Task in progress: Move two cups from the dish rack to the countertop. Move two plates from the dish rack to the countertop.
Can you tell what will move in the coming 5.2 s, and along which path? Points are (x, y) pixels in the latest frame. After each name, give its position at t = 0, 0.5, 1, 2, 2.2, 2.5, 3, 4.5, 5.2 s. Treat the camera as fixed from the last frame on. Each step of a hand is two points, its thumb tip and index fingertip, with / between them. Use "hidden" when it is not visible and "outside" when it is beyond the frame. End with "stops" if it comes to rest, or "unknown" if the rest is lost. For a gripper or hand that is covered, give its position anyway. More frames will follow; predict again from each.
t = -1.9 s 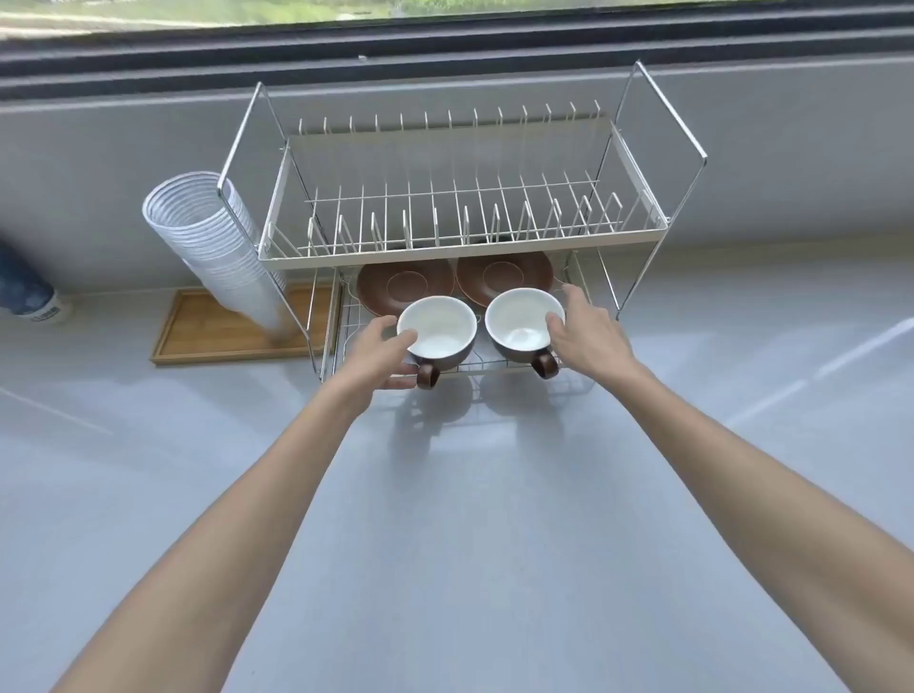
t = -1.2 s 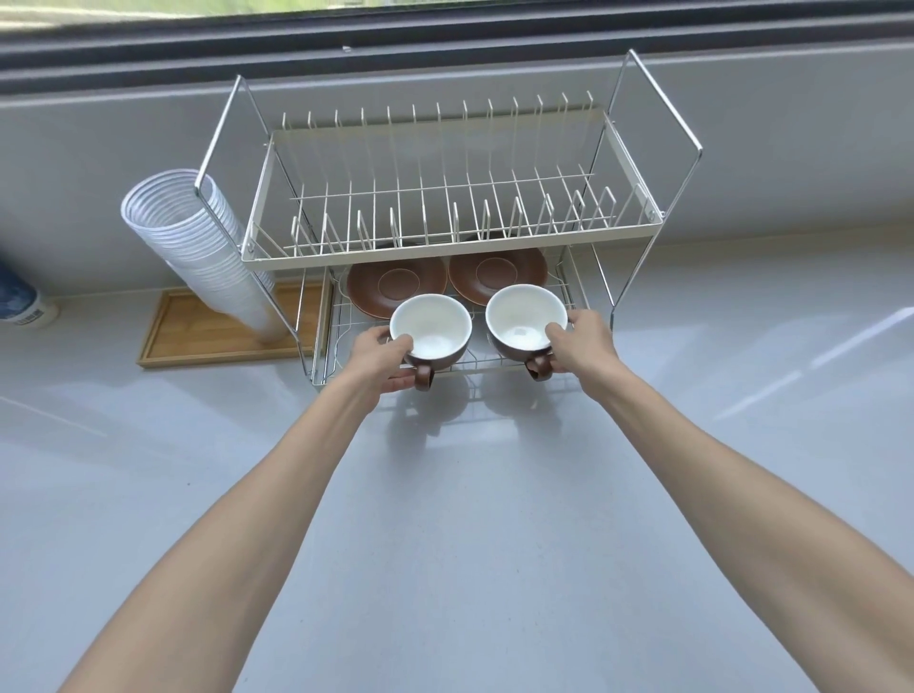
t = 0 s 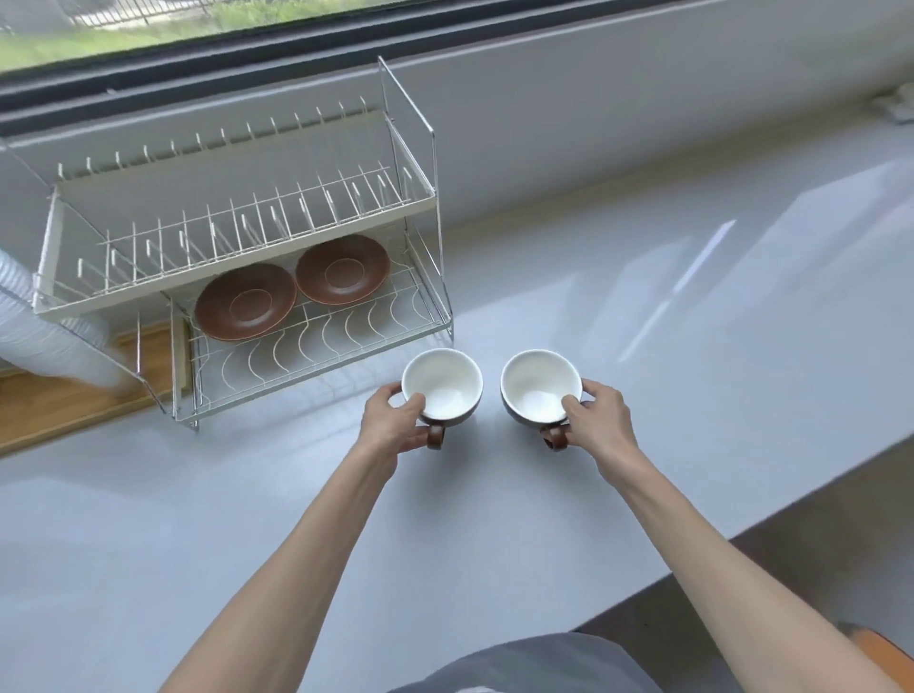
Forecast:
brown cup with white interior: (441, 389) (486, 368) (491, 358) stops
brown cup with white interior: (541, 389) (583, 374) (579, 359) (576, 347) stops
brown saucer: (343, 270) (343, 270) (343, 270) (343, 270) (343, 270) (343, 270) (343, 270) (342, 269) (352, 307)
left hand: (414, 404)/(406, 385) (464, 383)/(454, 368) (468, 376)/(456, 360) (473, 391)/(464, 371) (457, 428)/(454, 401) (409, 410)/(404, 381) (322, 357)/(307, 325) (319, 290)/(292, 254) (324, 341)/(280, 288)
right hand: (575, 409)/(558, 395) (616, 397)/(600, 383) (609, 380)/(595, 366) (579, 362)/(586, 348) (555, 364)/(559, 354) (482, 410)/(464, 381) (384, 332)/(376, 302) (367, 259)/(380, 258) (401, 285)/(397, 285)

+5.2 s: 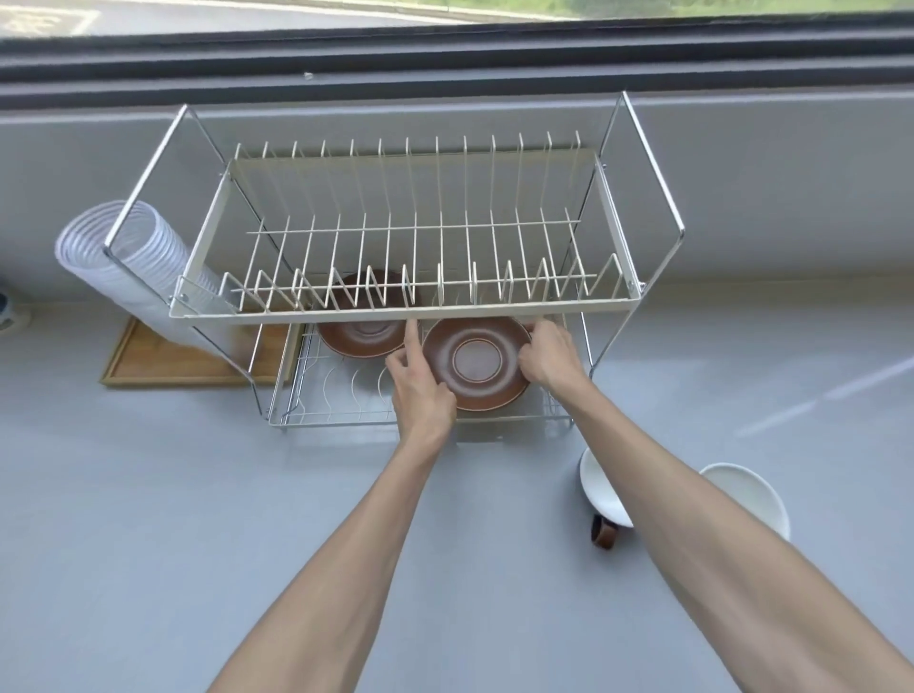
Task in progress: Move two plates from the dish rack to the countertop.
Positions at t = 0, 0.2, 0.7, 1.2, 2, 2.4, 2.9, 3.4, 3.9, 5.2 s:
brown saucer: (477, 360) (474, 373) (471, 465) (502, 587) (666, 665) (676, 662) stops
left hand: (436, 392)/(410, 319) (441, 382)/(399, 330) (416, 457)/(398, 435) (447, 561)/(434, 531) (652, 633)/(634, 600) (670, 636)/(650, 608) (683, 663)/(658, 617) (605, 642)/(595, 607) (403, 496)/(396, 449) (333, 311)/(321, 306)
right hand: (538, 352)/(532, 345) (536, 368)/(528, 346) (548, 469)/(532, 435) (578, 610)/(569, 575) outside/(745, 681) outside/(758, 677) outside/(766, 682) (662, 641)/(677, 611) (474, 491)/(487, 459) (391, 318)/(418, 300)

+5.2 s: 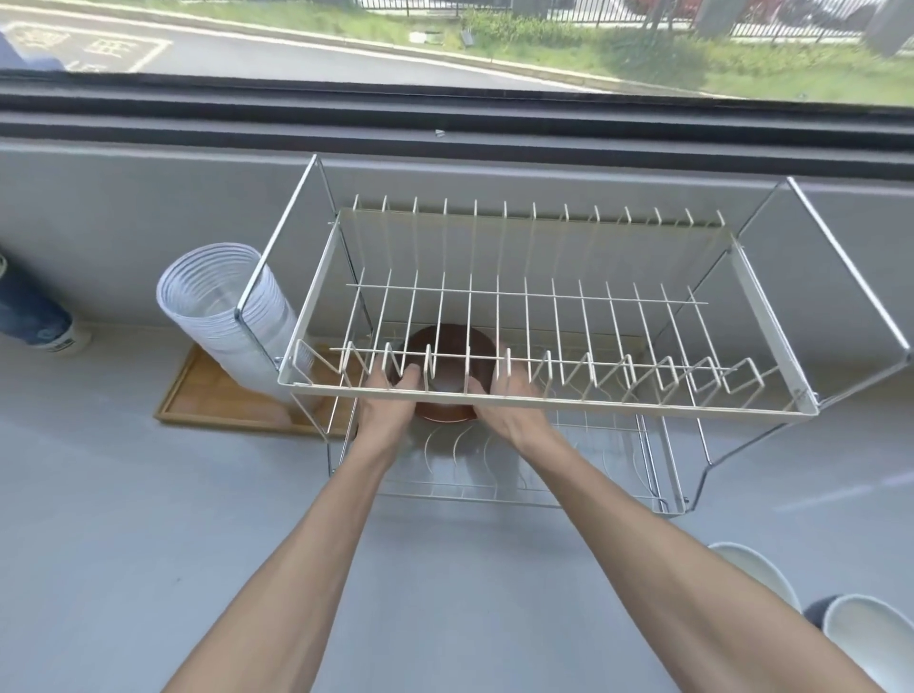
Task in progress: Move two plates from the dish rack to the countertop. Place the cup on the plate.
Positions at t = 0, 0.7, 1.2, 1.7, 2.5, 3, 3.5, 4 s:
brown saucer: (448, 373) (483, 462) (541, 634) outside outside stops
left hand: (418, 372)/(397, 361) (441, 461)/(457, 451) (493, 632)/(493, 589) outside/(527, 655) outside/(546, 670) outside/(554, 687) outside/(853, 641) outside/(880, 596)
right hand: (473, 382)/(498, 362) (527, 448)/(537, 418) (601, 622)/(605, 575) outside outside outside outside outside

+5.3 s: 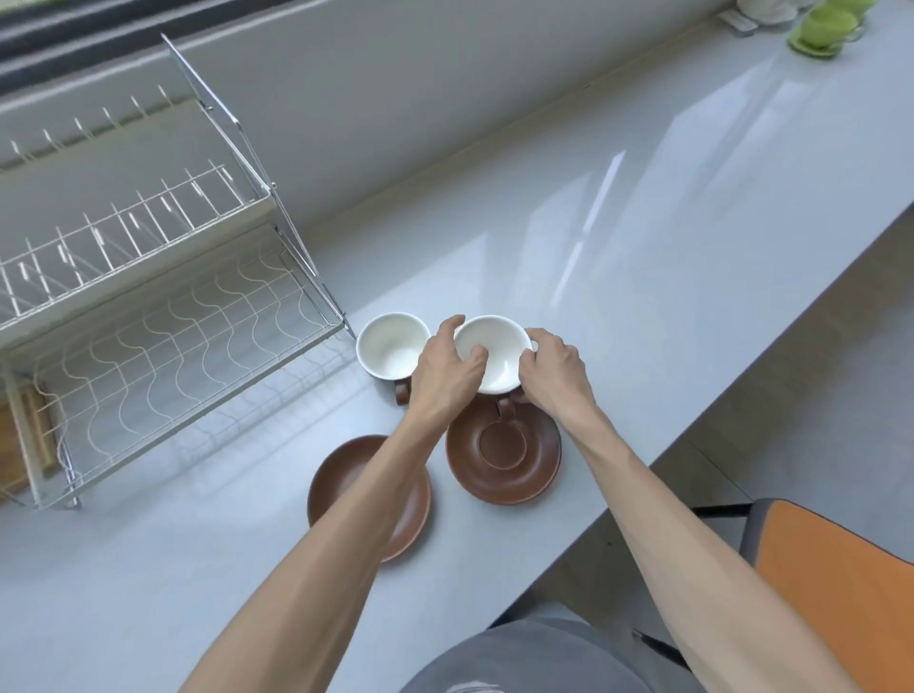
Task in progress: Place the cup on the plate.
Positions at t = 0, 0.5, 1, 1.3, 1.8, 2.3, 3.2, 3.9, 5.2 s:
brown cup with white interior: (394, 350) (394, 350) (394, 350) (394, 350) (394, 350) (394, 350) (391, 352) (364, 402) (354, 504)
brown cup with white interior: (491, 357) (503, 423) (507, 438) stops
left hand: (479, 348)/(462, 316) (483, 420)/(471, 380) (487, 437)/(484, 400) (491, 432)/(491, 398) (435, 410)/(435, 385) (366, 376)/(340, 338) (360, 373)/(362, 351) (338, 416)/(336, 395) (321, 526)/(326, 498)
right hand: (536, 355)/(525, 337) (550, 425)/(538, 402) (554, 441)/(543, 419) (553, 435)/(544, 413) (501, 379)/(503, 356) (416, 361)/(422, 321) (433, 345)/(424, 318) (402, 386)/(397, 358) (387, 480)/(381, 457)

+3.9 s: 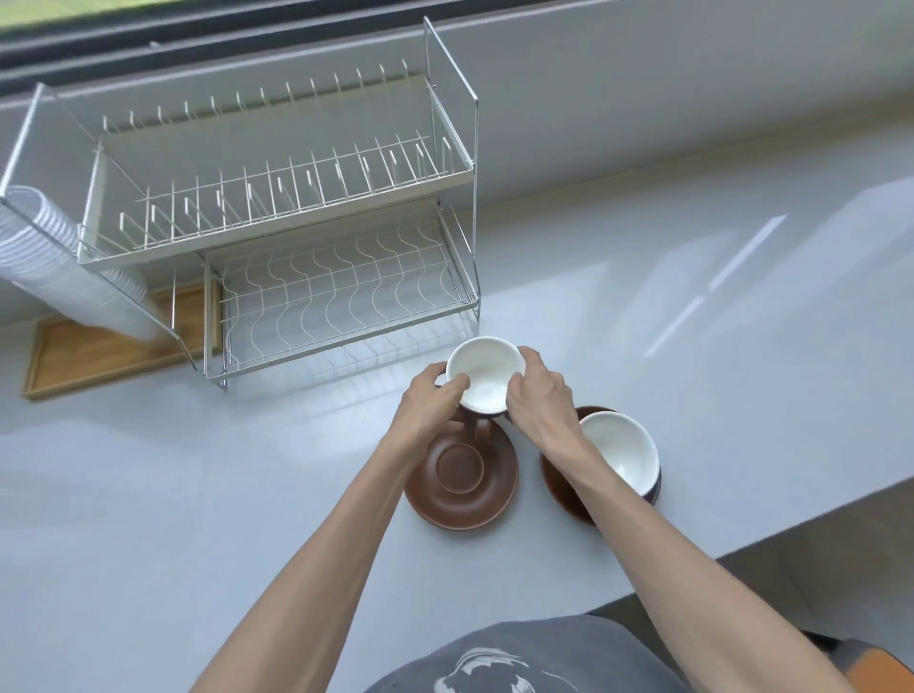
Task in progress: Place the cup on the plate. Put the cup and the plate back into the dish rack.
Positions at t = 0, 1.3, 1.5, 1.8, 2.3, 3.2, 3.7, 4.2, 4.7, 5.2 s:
brown cup with white interior: (486, 379) (454, 466) (455, 464) (458, 460) (458, 461) (452, 459) (429, 410) (400, 318) (387, 263) (388, 239)
brown saucer: (460, 470) (460, 470) (460, 470) (460, 470) (459, 470) (452, 469) (432, 426) (404, 341) (391, 287) (393, 261)
left hand: (461, 383)/(460, 365) (420, 475)/(427, 453) (422, 472)/(429, 449) (431, 463)/(433, 445) (421, 462)/(422, 445) (417, 457)/(421, 438) (388, 416)/(386, 394) (357, 330)/(360, 307) (348, 274)/(351, 255) (361, 245)/(357, 232)
right hand: (523, 376)/(522, 349) (487, 457)/(483, 435) (487, 456)/(484, 433) (488, 456)/(488, 429) (496, 447)/(497, 432) (486, 437)/(478, 430) (462, 383)/(452, 377) (434, 294)/(429, 313) (410, 251)/(402, 245) (406, 230)/(401, 221)

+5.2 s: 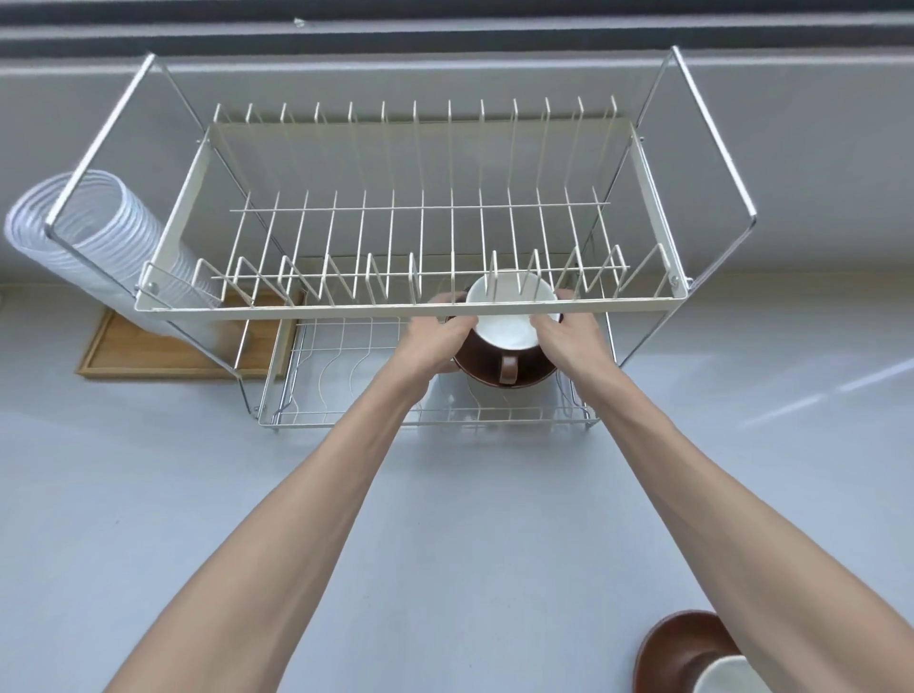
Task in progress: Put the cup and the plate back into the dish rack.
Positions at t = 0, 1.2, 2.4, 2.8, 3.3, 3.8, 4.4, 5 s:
brown cup with white interior: (728, 677) (728, 677) outside (708, 681) (685, 665) (569, 590) (453, 502) (381, 367)
brown saucer: (693, 660) (693, 660) (681, 676) (674, 664) (656, 653) (559, 588) (455, 510) (390, 388)
left hand: (475, 316)/(475, 302) (510, 428)/(508, 390) outside/(689, 630) outside/(699, 670) outside/(675, 656) (548, 632)/(542, 584) (402, 526)/(405, 489) (333, 359)/(336, 350)
right hand: (536, 309)/(529, 291) (566, 424)/(568, 400) outside outside outside/(748, 689) (627, 605)/(601, 592) (476, 495)/(468, 498) (388, 343)/(394, 361)

